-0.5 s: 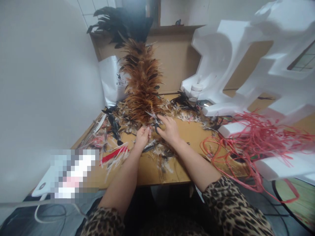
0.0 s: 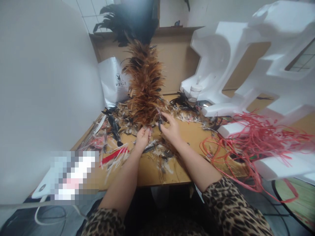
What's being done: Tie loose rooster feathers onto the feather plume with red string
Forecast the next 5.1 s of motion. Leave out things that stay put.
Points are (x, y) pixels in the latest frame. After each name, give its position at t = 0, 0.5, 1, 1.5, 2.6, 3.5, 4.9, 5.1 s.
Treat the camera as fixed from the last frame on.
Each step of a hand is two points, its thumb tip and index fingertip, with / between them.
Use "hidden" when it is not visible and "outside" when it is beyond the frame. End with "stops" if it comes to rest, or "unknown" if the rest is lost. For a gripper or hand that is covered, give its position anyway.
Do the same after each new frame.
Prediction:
brown and black feather plume: (144, 69) (121, 71) (122, 71) (120, 76) (118, 72) (130, 69) (134, 65) (131, 65)
black-handled scissors: (160, 118) (170, 132) (177, 135) (154, 125) (161, 125) (158, 125) (155, 106) (154, 106)
left hand: (150, 128)/(150, 131) (144, 125)/(145, 126) (144, 125)/(145, 126) (145, 124)/(149, 127) (146, 125)/(149, 127) (149, 127)/(149, 131) (149, 126)/(148, 132) (148, 126)/(147, 134)
right hand: (158, 123)/(160, 113) (174, 139)/(166, 132) (182, 137)/(173, 132) (159, 133)/(156, 122) (165, 131)/(163, 121) (155, 131)/(156, 122) (152, 110)/(154, 101) (150, 110)/(151, 102)

